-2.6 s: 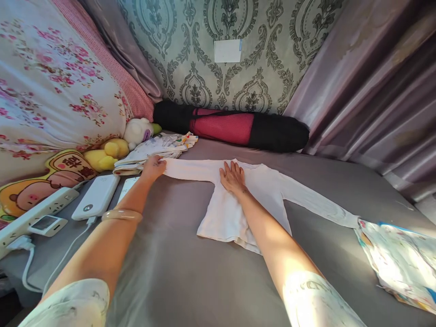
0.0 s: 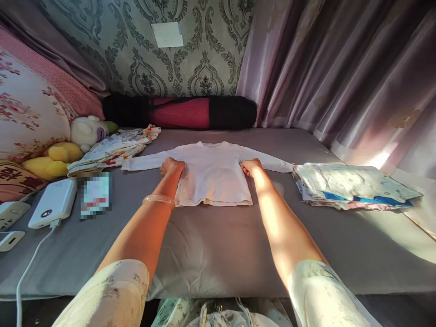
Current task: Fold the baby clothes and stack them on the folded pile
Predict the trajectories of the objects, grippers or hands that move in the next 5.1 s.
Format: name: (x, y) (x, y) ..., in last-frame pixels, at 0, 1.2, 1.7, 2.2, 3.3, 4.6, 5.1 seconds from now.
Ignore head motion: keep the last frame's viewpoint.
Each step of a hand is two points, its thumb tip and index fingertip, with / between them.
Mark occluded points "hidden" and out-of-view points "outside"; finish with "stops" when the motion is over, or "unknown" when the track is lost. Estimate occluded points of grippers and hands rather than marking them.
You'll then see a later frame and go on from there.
right hand: (240, 166)/(241, 166) (245, 164)/(244, 163) (247, 164)/(246, 162) (243, 163)/(244, 163) (243, 195)/(252, 199) (214, 185)/(213, 174) (215, 197)/(209, 186)

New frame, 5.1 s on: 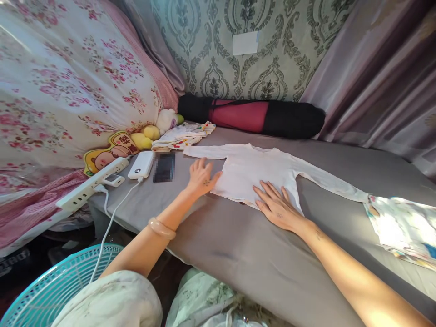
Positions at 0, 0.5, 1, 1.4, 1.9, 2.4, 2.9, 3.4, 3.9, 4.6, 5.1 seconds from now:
left hand: (220, 173)/(214, 164) (178, 172)/(170, 167) (232, 177)/(230, 169) (247, 187)/(248, 176) (244, 180)/(241, 169) (254, 182)/(250, 173) (263, 192)/(260, 178) (263, 192)/(258, 178) (262, 193)/(257, 177) (262, 193)/(257, 177) (267, 176)/(260, 180)
right hand: (258, 201)/(254, 188) (258, 201)/(254, 188) (255, 190)/(250, 182) (249, 192)/(246, 179) (274, 185)/(277, 175) (275, 180)/(273, 178) (267, 154)/(272, 150) (269, 152)/(273, 148) (352, 187)/(343, 185) (361, 179)/(370, 176) (337, 151)/(341, 150)

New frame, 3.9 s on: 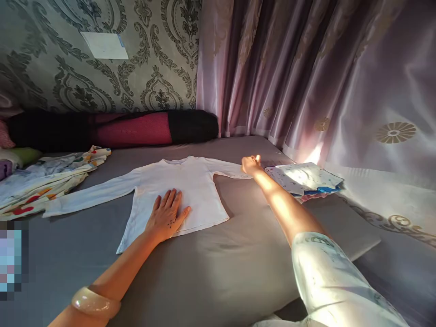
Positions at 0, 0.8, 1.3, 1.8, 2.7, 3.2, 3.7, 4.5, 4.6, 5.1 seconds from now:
white long-sleeved baby shirt: (176, 193) (178, 192) (182, 194) (182, 197) (185, 190) (186, 194) (180, 197) (184, 194) stops
left hand: (188, 209)/(180, 193) (188, 209)/(180, 193) (185, 190)/(183, 196) (207, 168)/(207, 165) unknown
right hand: (246, 168)/(243, 168) (248, 162)/(250, 159) (228, 148)/(230, 145) unknown

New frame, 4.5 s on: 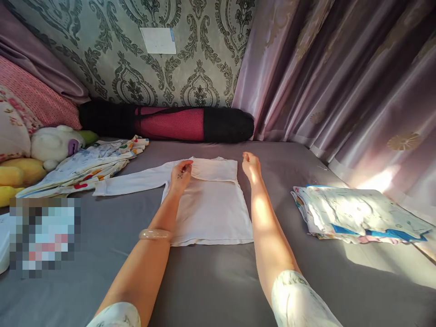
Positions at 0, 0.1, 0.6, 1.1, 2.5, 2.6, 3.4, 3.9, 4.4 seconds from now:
left hand: (190, 166)/(194, 163) (190, 167)/(194, 165) (188, 175)/(193, 166) (187, 174)/(190, 164) (194, 175)/(199, 173) (194, 175)/(199, 174) (194, 176)/(198, 171) (190, 171)/(189, 165) (150, 167)/(151, 166)

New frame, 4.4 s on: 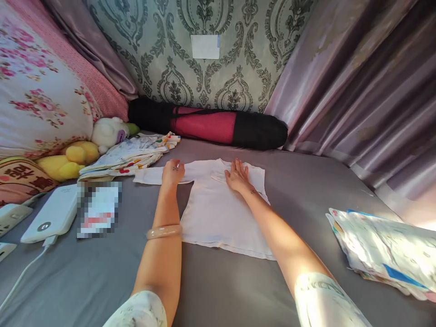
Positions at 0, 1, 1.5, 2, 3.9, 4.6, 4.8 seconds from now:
left hand: (182, 164)/(182, 162) (149, 175)/(135, 175) (140, 159)/(138, 159) (150, 141)/(148, 143) unknown
right hand: (227, 171)/(233, 162) (204, 170)/(203, 166) (197, 173)/(198, 172) (191, 178)/(197, 163) (248, 175)/(251, 169) (225, 175)/(224, 167) (225, 176)/(224, 168)

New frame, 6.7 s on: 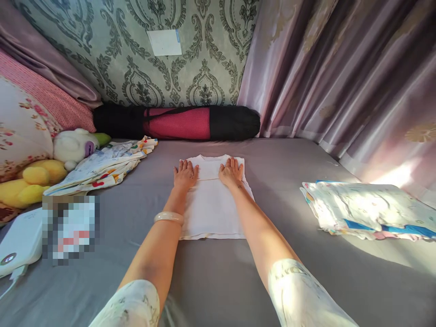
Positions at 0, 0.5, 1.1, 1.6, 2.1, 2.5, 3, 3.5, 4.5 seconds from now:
left hand: (197, 167)/(191, 162) (203, 169)/(201, 161) (204, 173)/(203, 166) (200, 174)/(198, 166) (190, 180)/(188, 170) (190, 184)/(187, 172) (207, 244)/(208, 229) (207, 234)/(206, 234) (175, 235)/(187, 230)
right hand: (222, 165)/(228, 159) (213, 170)/(213, 161) (211, 173)/(210, 165) unknown

